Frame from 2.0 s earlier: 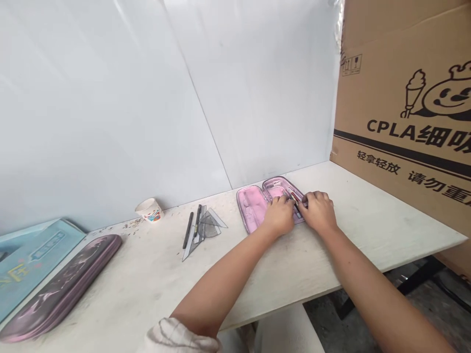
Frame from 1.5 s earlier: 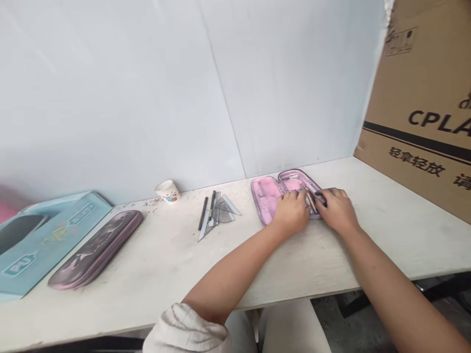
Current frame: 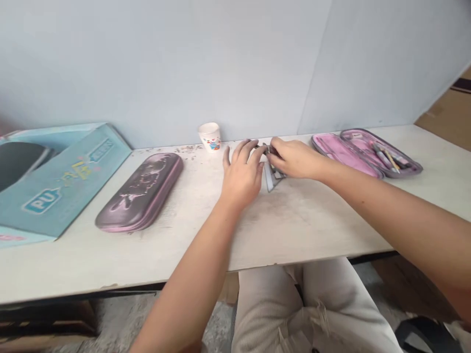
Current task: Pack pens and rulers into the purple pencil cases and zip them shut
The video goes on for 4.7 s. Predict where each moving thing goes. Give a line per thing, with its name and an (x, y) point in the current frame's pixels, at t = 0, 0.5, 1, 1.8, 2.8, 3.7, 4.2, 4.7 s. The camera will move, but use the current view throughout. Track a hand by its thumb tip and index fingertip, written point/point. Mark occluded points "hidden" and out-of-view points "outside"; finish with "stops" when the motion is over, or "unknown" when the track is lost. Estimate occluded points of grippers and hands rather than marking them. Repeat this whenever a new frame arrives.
black pen: (268, 150) (284, 170) (286, 168) (296, 160) (292, 163) (368, 142) (365, 147) hidden
left hand: (259, 163)/(263, 148) (279, 175)/(279, 170) (284, 175)/(274, 178) (298, 161)/(296, 162) (285, 167)/(289, 166) (373, 153)/(370, 149) (349, 152)/(349, 153) (268, 166)/(259, 165)
right hand: (268, 155)/(270, 154) (295, 169)/(293, 175) (299, 164)/(295, 169) (304, 162)/(302, 161) (310, 160)/(303, 162) (378, 143)/(372, 140) (378, 149)/(369, 145) (329, 150)/(321, 148)

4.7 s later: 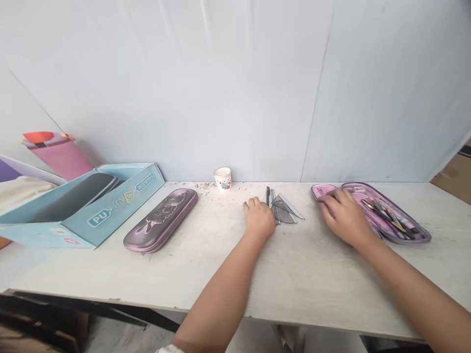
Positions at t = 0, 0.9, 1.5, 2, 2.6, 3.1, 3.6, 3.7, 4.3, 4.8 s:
black and gray pen: (268, 197) (363, 180) (381, 205) (374, 208) hidden hidden hidden hidden hidden hidden
long clear set square: (289, 207) (289, 207) (289, 207) (289, 207) (289, 207) (282, 204) (292, 197) (300, 196) (333, 204) (334, 205)
left hand: (270, 211)/(263, 208) (326, 223)/(325, 221) (403, 223)/(392, 215) (393, 229)/(381, 219) (274, 210)/(277, 204) (278, 217)/(280, 212) (299, 224)/(295, 203) (310, 229)/(306, 203) (357, 223)/(345, 208) (340, 220)/(332, 207)
right hand: (325, 206)/(319, 202) (372, 195)/(373, 201) (404, 210)/(402, 213) (395, 221)/(382, 216) (335, 216)/(328, 212) (289, 212)/(287, 205) (304, 210)/(299, 205) (314, 211)/(307, 204) (349, 212)/(342, 204) (347, 213)/(342, 210)

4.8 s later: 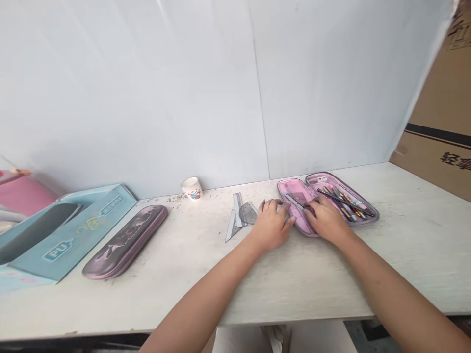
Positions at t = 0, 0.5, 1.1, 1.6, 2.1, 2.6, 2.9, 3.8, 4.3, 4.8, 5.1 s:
long clear set square: (297, 202) (305, 208) (305, 208) hidden hidden hidden hidden hidden hidden hidden hidden
clear protractor: (249, 213) (249, 213) (249, 217) (265, 208) (302, 199) (302, 202) (293, 205) (293, 212) hidden hidden hidden
clear straight ruler: (239, 209) (239, 209) (239, 209) (239, 209) (239, 209) (239, 209) (239, 209) (240, 199) (294, 191) (301, 195) (299, 209)
left hand: (294, 219)/(290, 205) (233, 222)/(238, 217) (240, 230)/(244, 225) (256, 232)/(263, 212) (302, 211)/(299, 195) (296, 212)/(293, 202) (252, 204)/(254, 199) (245, 207)/(255, 202) (307, 219)/(302, 205) (307, 215)/(304, 206) (264, 215)/(263, 208)
right hand: (306, 209)/(304, 206) (266, 215)/(266, 212) (254, 223)/(247, 211) (279, 206)/(276, 191) (311, 195)/(310, 185) (309, 203)/(309, 196) (296, 202)/(295, 196) (254, 213)/(253, 210) (308, 201)/(303, 193) (312, 204)/(310, 201) (312, 206)/(310, 204)

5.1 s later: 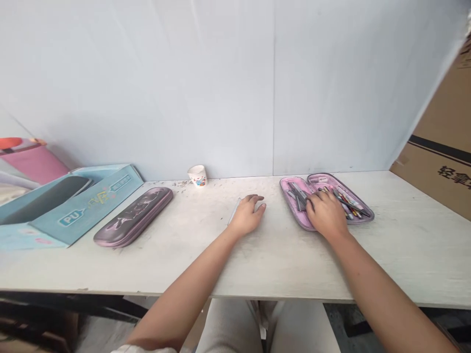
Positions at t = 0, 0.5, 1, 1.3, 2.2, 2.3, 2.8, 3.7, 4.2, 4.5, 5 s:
purple pencil case with bear design: (326, 200) (326, 200) (326, 200) (326, 200) (318, 211) (317, 217) (300, 230) (258, 211) (243, 194) (242, 192) (246, 193)
clear straight ruler: (297, 197) (297, 197) (297, 197) (297, 197) (302, 213) (300, 217) (284, 233) hidden hidden hidden hidden
small clear set square: (235, 210) (240, 206) (258, 198) (269, 193) (302, 214) (301, 219) (293, 237) hidden hidden hidden hidden
left hand: (264, 206)/(264, 199) (240, 203)/(240, 198) (237, 196)/(237, 196) (256, 215)/(259, 201) (298, 238)/(304, 229) (299, 245)/(305, 236) (283, 255)/(284, 243) (268, 211)/(263, 197) (239, 184)/(239, 180) (234, 181)/(235, 179) (242, 183)/(241, 181)
right hand: (311, 202)/(308, 201) (240, 220)/(246, 215) (238, 225)/(238, 222) (272, 201)/(272, 194) (332, 200)/(339, 199) (332, 202)/(340, 201) (316, 198)/(321, 204) (297, 184)/(283, 189) (263, 217)/(268, 208) (262, 205)/(267, 211) (279, 205)/(282, 210)

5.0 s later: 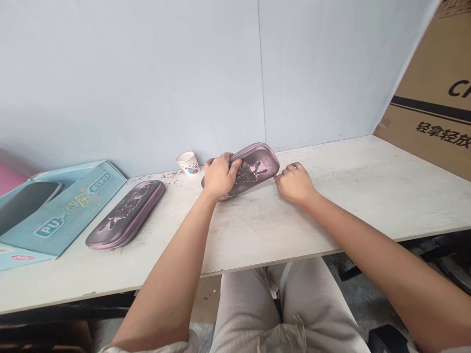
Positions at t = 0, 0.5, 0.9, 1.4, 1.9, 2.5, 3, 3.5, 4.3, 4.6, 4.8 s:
purple pencil case with bear design: (243, 172) (252, 181) (248, 186) (244, 187) (244, 187) (260, 167) (339, 147) (347, 142) (320, 156) (237, 179) (188, 210)
left hand: (239, 160)/(236, 159) (265, 173)/(255, 169) (264, 175)/(258, 172) (255, 170)/(258, 176) (221, 172)/(229, 171) (230, 136)/(241, 135) (348, 102)/(347, 104) (326, 97)/(328, 98) (300, 171)/(293, 148) (223, 180)/(221, 165) (182, 200)/(186, 190)
right hand: (278, 178)/(281, 183) (292, 168)/(291, 177) (249, 171)/(258, 176) (252, 161)/(256, 167) (259, 166)/(264, 171) (271, 170)/(267, 149) (337, 140)/(347, 110) (358, 139)/(373, 113) (326, 170)/(338, 150) (246, 186)/(252, 170) (197, 205)/(204, 199)

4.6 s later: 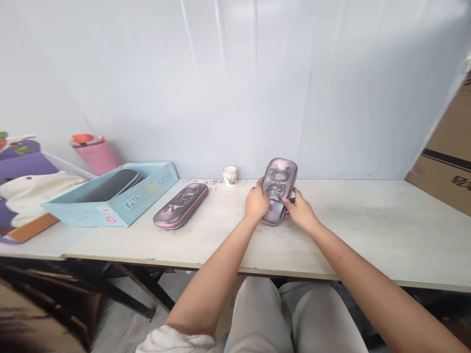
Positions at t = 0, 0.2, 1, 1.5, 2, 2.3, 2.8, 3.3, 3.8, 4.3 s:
purple pencil case with bear design: (277, 190) (233, 207) (218, 196) stops
purple pencil case with rabbit design: (182, 205) (182, 205) (172, 213) (193, 216) (283, 141) (287, 168) (306, 178) (320, 199) (347, 169) (284, 179)
bunch of pens and rulers: hidden hidden hidden hidden hidden hidden hidden (326, 202) (352, 172) (282, 194)
left hand: (264, 189)/(263, 178) (228, 199)/(230, 193) (181, 195)/(181, 208) (203, 205)/(212, 206) (284, 131)/(277, 140) (265, 166)/(276, 167) (305, 167)/(294, 176) (301, 185)/(292, 181) (357, 161)/(350, 155) (284, 177)/(288, 173)
right hand: (283, 198)/(288, 187) (240, 206)/(243, 203) (187, 214)/(192, 212) (224, 187)/(213, 189) (334, 130)/(326, 135) (295, 201)/(292, 204) (316, 177)/(313, 169) (349, 205)/(340, 196) (373, 172)/(367, 160) (290, 183)/(288, 171)

